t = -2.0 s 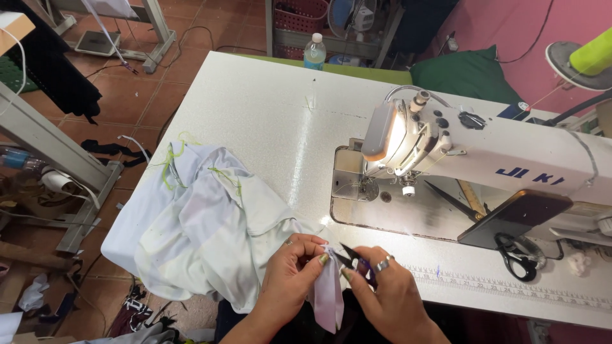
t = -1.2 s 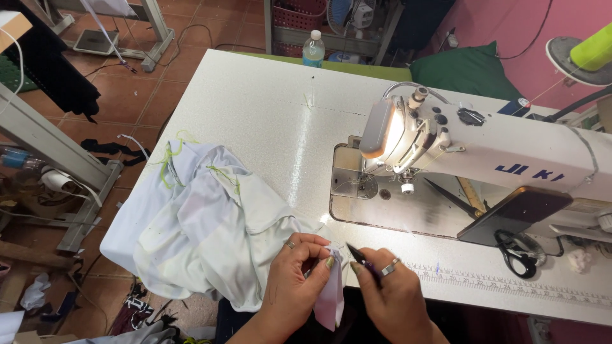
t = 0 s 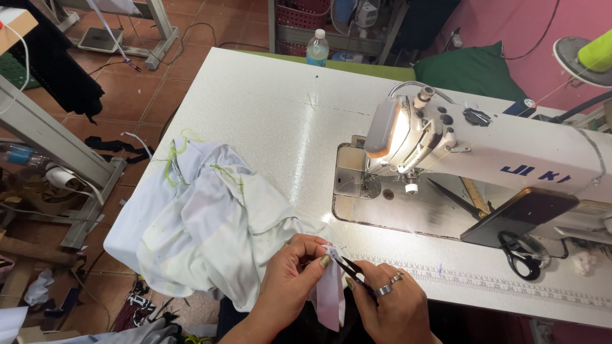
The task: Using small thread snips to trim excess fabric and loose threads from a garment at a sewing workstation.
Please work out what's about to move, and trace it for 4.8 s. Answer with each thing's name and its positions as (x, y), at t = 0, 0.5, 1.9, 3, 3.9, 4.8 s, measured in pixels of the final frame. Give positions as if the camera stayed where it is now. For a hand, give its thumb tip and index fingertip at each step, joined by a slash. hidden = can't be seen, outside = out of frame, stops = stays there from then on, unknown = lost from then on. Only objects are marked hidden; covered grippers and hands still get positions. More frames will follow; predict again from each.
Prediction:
purple-handled thread snips: (352, 270) (346, 263) (350, 264) (354, 267) (360, 260) (343, 259)
left hand: (326, 259)/(329, 260) (328, 259)/(331, 258) (327, 273)/(325, 276) (333, 263)/(335, 265) (328, 259)/(329, 262) (326, 258)/(325, 259)
right hand: (352, 278)/(357, 264) (345, 270)/(351, 256) (348, 270)/(345, 271) (356, 271)/(357, 259) (357, 264)/(363, 254) (352, 262)/(352, 257)

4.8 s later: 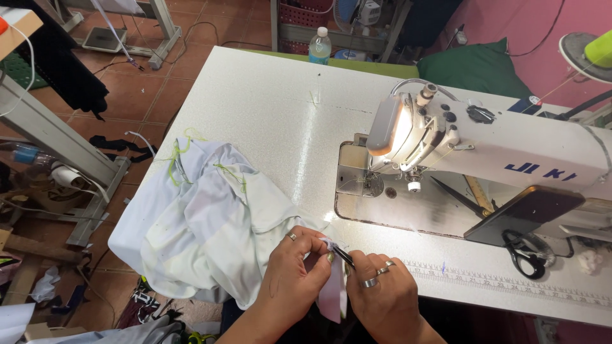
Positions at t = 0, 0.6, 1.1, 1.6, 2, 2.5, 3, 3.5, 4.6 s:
purple-handled thread snips: (345, 257) (374, 258) (350, 263) (362, 269) (356, 265) (350, 259) (380, 262) (369, 249) (353, 261)
left hand: (328, 256)/(327, 257) (330, 267)/(330, 262) (330, 265)/(326, 271) (330, 256)/(330, 262) (333, 255)/(335, 261) (333, 258)/(333, 263) (330, 266)/(333, 265) (337, 263)/(332, 269) (331, 255)/(333, 258)
right hand: (354, 261)/(354, 256) (354, 271)/(359, 253) (348, 268)/(348, 266) (360, 277)/(365, 263) (359, 270)/(363, 259) (353, 263)/(358, 255) (360, 275)/(368, 254) (354, 262)/(352, 262) (350, 268)/(357, 255)

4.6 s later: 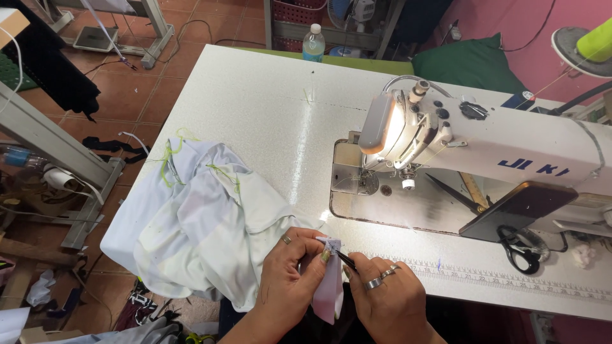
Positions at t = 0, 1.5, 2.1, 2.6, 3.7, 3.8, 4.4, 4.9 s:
purple-handled thread snips: (348, 261) (339, 270) (357, 272) (349, 261) (364, 248) (361, 253) (361, 262) (355, 265)
left hand: (325, 255)/(328, 258) (321, 275)/(321, 271) (327, 257)/(329, 264) (324, 255)/(326, 260) (328, 262)/(327, 268) (337, 270)/(326, 270) (328, 258)/(327, 261) (328, 255)/(328, 257)
right hand: (346, 267)/(352, 255) (337, 275)/(338, 275) (351, 277)/(356, 262) (345, 266)/(354, 254) (344, 258)/(337, 263) (342, 257)/(336, 264) (356, 273)/(356, 249) (356, 272)/(359, 256)

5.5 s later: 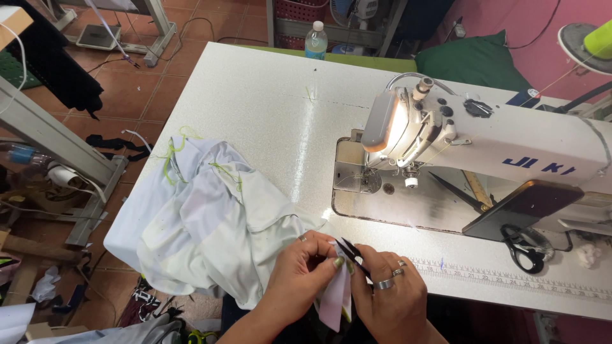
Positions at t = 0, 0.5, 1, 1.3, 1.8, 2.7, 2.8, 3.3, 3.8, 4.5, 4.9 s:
purple-handled thread snips: (353, 254) (363, 258) (368, 254) (359, 270) (351, 260) (374, 250) (367, 259) (366, 252) (350, 260) (348, 259) (342, 255)
left hand: (337, 260)/(337, 263) (332, 272)/(329, 267) (330, 259)/(329, 262) (329, 250)/(329, 255) (328, 251)/(330, 251) (322, 253)/(322, 253) (328, 260)/(329, 257) (325, 252)/(326, 259) (324, 248)/(327, 250) (322, 249)/(328, 251) (324, 255)/(327, 250)
right hand: (352, 261)/(358, 247) (349, 262)/(349, 270) (348, 266)/(352, 247) (355, 279)/(360, 261) (351, 263)/(355, 254) (355, 258)/(352, 250) (343, 255)/(343, 258) (346, 253)/(341, 258) (350, 268)/(353, 250) (351, 264)/(352, 249) (349, 264)/(349, 245)

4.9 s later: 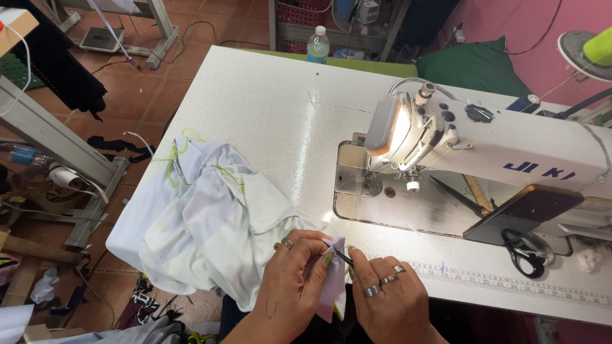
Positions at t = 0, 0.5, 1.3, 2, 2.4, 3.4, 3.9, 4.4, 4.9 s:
purple-handled thread snips: (345, 258) (364, 256) (347, 256) (359, 245) (359, 246) (343, 257) (358, 259) (363, 249) (354, 259)
left hand: (328, 257)/(330, 253) (329, 265)/(327, 268) (325, 250)/(328, 254) (325, 260)/(323, 264) (323, 270)/(320, 270) (325, 258)/(327, 254) (331, 265)/(325, 264) (328, 251)/(335, 249) (326, 249)/(330, 250)
right hand: (351, 267)/(352, 248) (350, 262)/(350, 271) (350, 265)/(352, 246) (342, 258)/(343, 264) (343, 257)/(337, 259) (344, 264)/(350, 250) (347, 262)/(342, 261) (351, 252)/(348, 251) (348, 263)/(355, 247)

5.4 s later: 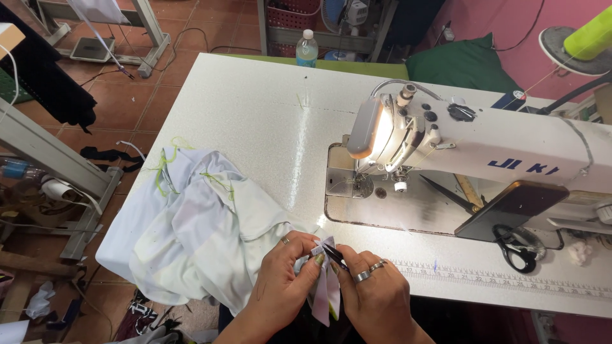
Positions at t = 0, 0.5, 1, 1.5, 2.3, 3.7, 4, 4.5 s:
purple-handled thread snips: (336, 256) (352, 257) (348, 263) (339, 259) (350, 249) (335, 259) (364, 254) (354, 264)
left hand: (318, 258)/(323, 258) (313, 273)/(317, 273) (314, 253)/(321, 248) (318, 257)/(322, 257) (319, 265)/(326, 261) (315, 255)/(318, 258) (321, 264)/(321, 267) (313, 251)/(317, 250)
right hand: (335, 262)/(340, 247) (332, 263)/(339, 271) (345, 274)/(348, 253) (342, 265)/(343, 250) (337, 260)/(334, 263) (337, 265)/(342, 249) (338, 268)/(342, 249) (344, 272)/(347, 253)

